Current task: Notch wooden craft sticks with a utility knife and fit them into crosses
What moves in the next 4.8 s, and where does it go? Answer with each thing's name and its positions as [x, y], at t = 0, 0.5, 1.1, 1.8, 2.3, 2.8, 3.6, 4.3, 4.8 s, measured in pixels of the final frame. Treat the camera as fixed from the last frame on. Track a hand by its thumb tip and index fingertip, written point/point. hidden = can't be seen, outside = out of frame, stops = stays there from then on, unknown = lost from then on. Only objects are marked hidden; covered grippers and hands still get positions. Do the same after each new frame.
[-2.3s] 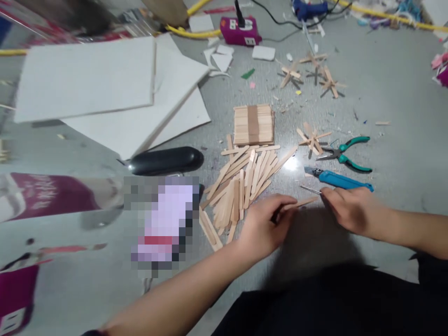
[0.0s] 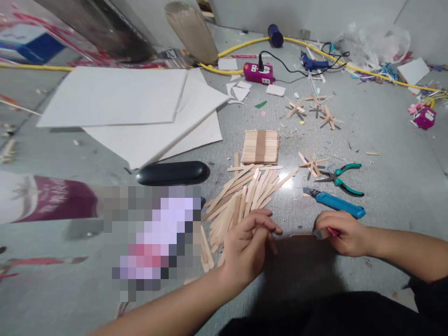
red utility knife: [329, 231] [325, 241] [319, 239] stops
wooden craft stick cross: [311, 165] [311, 165] [311, 165] [308, 206] [306, 229] [306, 237] [305, 237] [311, 249] [303, 238]
left hand: [268, 221]/[274, 229] [275, 220]/[273, 226] [266, 228]/[277, 223] [297, 234]/[294, 211] [302, 234]/[302, 239] [308, 262]/[307, 225] [307, 246]/[300, 232] [310, 261]/[301, 263] [303, 249]/[301, 250]
right hand: [324, 232]/[320, 241] [323, 240]/[315, 244] [315, 221]/[314, 198] [323, 222]/[316, 225] [309, 244]/[315, 230] [313, 244]/[312, 241] [310, 235]/[315, 244] [315, 246]/[316, 255] [314, 253]/[305, 240]

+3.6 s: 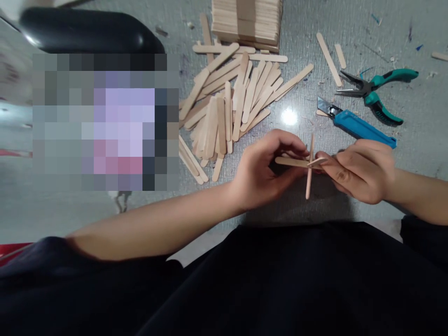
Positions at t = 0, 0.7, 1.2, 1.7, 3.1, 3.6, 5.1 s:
wooden craft stick cross: [310, 164] [316, 178] [308, 165] [311, 174] [314, 151] [311, 149] [310, 164]
left hand: [312, 173]/[306, 157] [315, 188]/[303, 188] [309, 175]/[305, 176] [307, 172]/[303, 178] [321, 162]/[310, 161] [310, 157]/[302, 158] [313, 169]/[297, 166]
right hand: [316, 163]/[319, 173] [321, 176]/[321, 184] [322, 181]/[312, 165] [307, 184]/[309, 187] [322, 151]/[324, 157] [311, 168]/[331, 184] [309, 167]/[319, 180]

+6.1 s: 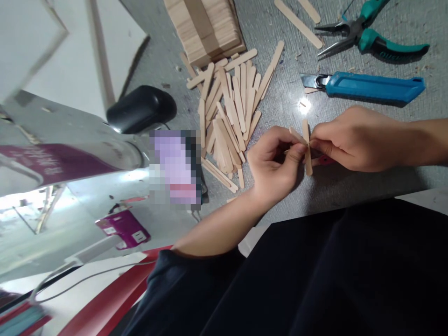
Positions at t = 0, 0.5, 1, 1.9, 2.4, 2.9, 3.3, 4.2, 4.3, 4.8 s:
wooden craft stick cross: [307, 147] [305, 145] [305, 132] [307, 134] [310, 141] [317, 156] [316, 157] [313, 151] [312, 152] [312, 148]
left hand: [310, 145]/[299, 150] [304, 139]/[297, 145] [302, 142]/[302, 140] [316, 144]/[304, 164] [314, 152]/[314, 168] [329, 174]/[308, 181] [320, 170]/[301, 180] [316, 165]/[300, 183] [317, 165]/[303, 183] [324, 163]/[317, 174]
right hand: [311, 149]/[328, 158] [310, 150]/[318, 157] [297, 144]/[306, 152] [302, 147]/[319, 156] [309, 141]/[302, 142] [317, 152]/[315, 152] [320, 154]/[318, 168] [314, 151]/[318, 158] [314, 148]/[318, 155] [321, 150]/[316, 149]

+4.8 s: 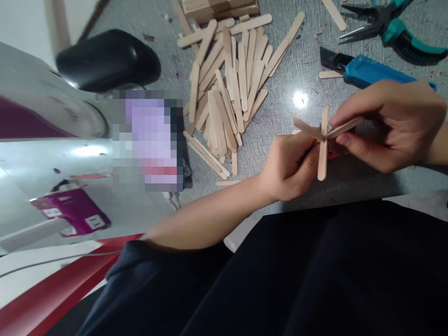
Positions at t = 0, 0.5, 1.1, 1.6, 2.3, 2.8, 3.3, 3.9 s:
wooden craft stick cross: [324, 138] [326, 132] [325, 134] [325, 141] [320, 143] [323, 144] [320, 144] [323, 155]
left hand: [335, 155]/[323, 167] [325, 140]/[324, 137] [337, 158]/[323, 127] [341, 170]/[337, 138] [339, 156]/[333, 143] [333, 164]/[318, 127] [333, 153]/[314, 153] [332, 159]/[313, 162]
right hand: [335, 141]/[330, 139] [332, 137]/[338, 138] [329, 145]/[339, 148] [330, 146]/[338, 155] [330, 152]/[333, 160] [329, 141]/[337, 148] [320, 143]/[327, 159] [321, 158]/[329, 168]

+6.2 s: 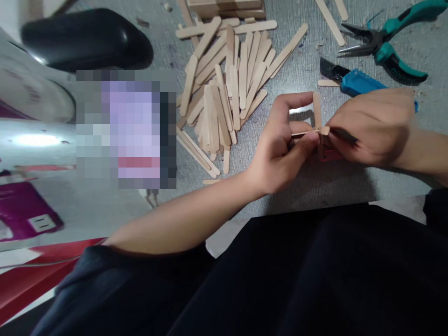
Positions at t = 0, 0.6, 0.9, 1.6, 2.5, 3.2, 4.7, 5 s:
wooden craft stick cross: [320, 132] [320, 135] [321, 134] [318, 146] [328, 167] [326, 168] [318, 147] [319, 147]
left hand: [320, 138]/[313, 107] [320, 138]/[312, 141] [321, 137]/[313, 144] [316, 150]/[309, 156] [337, 171]/[323, 178] [335, 171]/[322, 173] [318, 146]/[307, 159] [320, 147]/[309, 157]
right hand: [324, 140]/[329, 143] [321, 140]/[328, 137] [323, 147]/[325, 142] [323, 147]/[304, 130] [330, 168]/[334, 155] [324, 159]/[323, 147] [320, 155]/[319, 155] [323, 156]/[321, 153]

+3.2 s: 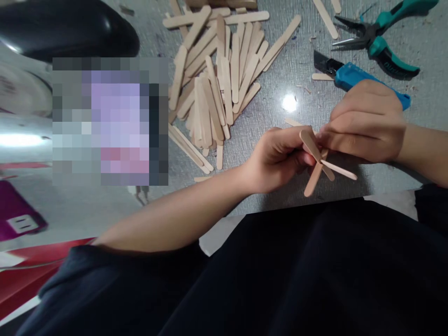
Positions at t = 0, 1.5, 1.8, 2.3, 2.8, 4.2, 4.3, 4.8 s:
wooden craft stick cross: [321, 161] [312, 140] [313, 140] [313, 140] [314, 132] [307, 120] stops
left hand: [328, 163]/[316, 166] [311, 138]/[300, 152] [313, 140]/[303, 151] [321, 147]/[305, 152] [315, 145]/[306, 148] [306, 129]/[306, 136] stops
right hand: [318, 153]/[318, 142] [314, 148]/[313, 148] [317, 149]/[315, 147] [318, 146]/[317, 146] [319, 142]/[312, 138] [319, 145]/[335, 154] [319, 146]/[334, 155] [320, 144]/[339, 154]

